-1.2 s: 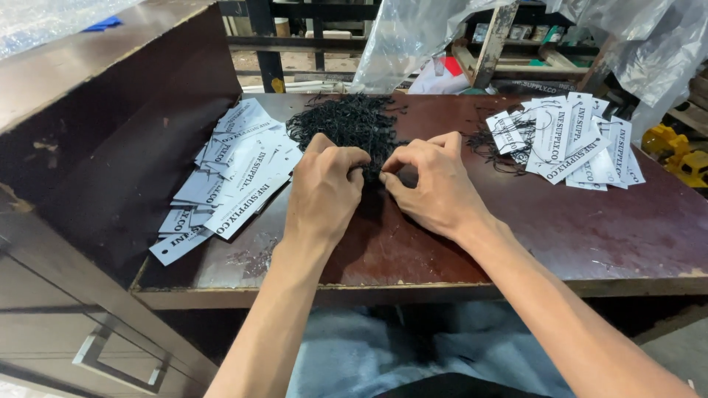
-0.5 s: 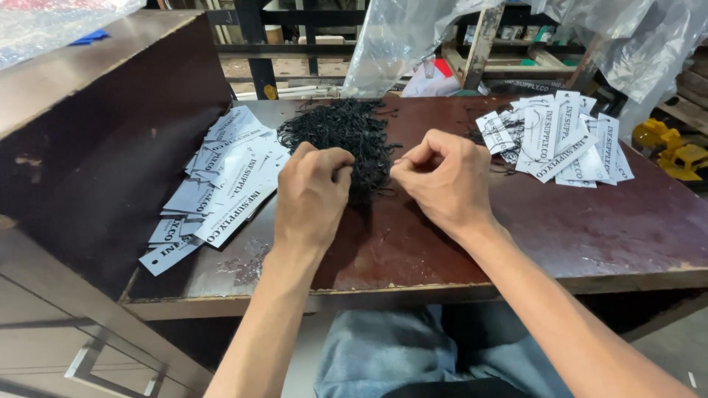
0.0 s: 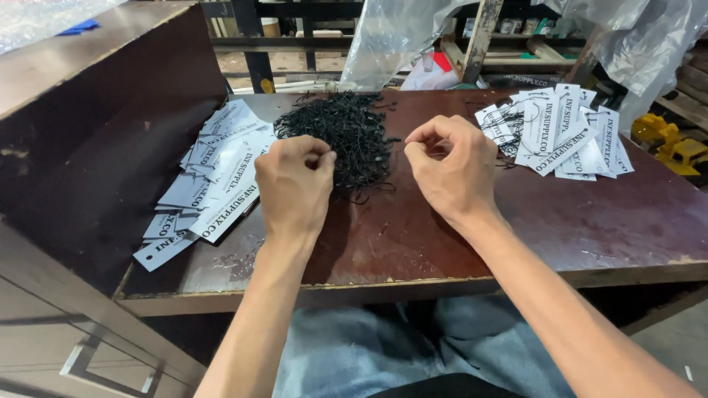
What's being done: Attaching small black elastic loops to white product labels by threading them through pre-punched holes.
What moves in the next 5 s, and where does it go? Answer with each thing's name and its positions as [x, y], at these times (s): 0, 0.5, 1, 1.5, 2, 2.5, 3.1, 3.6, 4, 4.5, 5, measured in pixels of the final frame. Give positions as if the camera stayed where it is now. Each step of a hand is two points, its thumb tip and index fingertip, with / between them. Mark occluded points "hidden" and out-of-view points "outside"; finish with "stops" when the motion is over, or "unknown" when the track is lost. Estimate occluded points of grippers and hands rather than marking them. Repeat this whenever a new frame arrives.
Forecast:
black elastic loop: [398, 140] [380, 152] [374, 160] [381, 149] [375, 158] [372, 151] [400, 135] [402, 141] [402, 137] [411, 149] [368, 163]
left hand: [329, 156]/[332, 149] [380, 184]/[382, 143] [361, 167]/[369, 159] [343, 151]/[346, 145] [384, 181]/[383, 150] [355, 159]/[360, 142] [329, 140]/[333, 129] [314, 140]/[317, 131] [318, 146]/[312, 134] [330, 151]/[329, 139] [362, 161]/[373, 159]
right hand: [418, 149]/[412, 148] [381, 150]/[385, 151] [376, 155]/[381, 160] [397, 153]/[393, 151] [371, 165]/[384, 161] [389, 158]/[390, 156] [420, 137]/[423, 137] [426, 139]/[410, 135] [429, 140]/[413, 136] [431, 149]/[424, 149] [371, 172]/[366, 157]

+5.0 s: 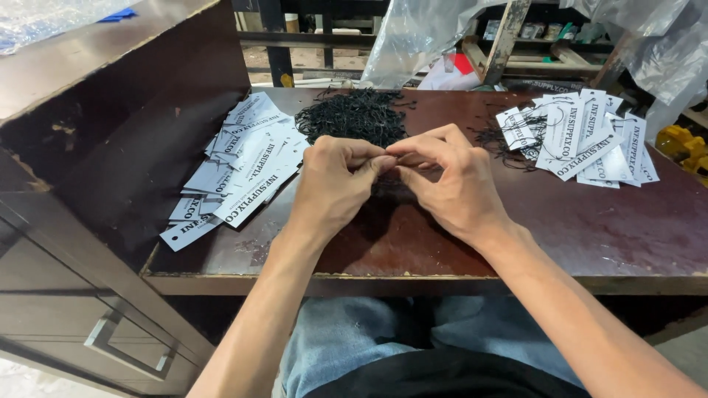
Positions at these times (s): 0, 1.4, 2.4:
left hand: [386, 157]/[397, 155] [285, 174]/[278, 140] [258, 168]/[264, 153]
right hand: [394, 168]/[391, 153] [406, 163]/[408, 165] [406, 164]/[407, 165]

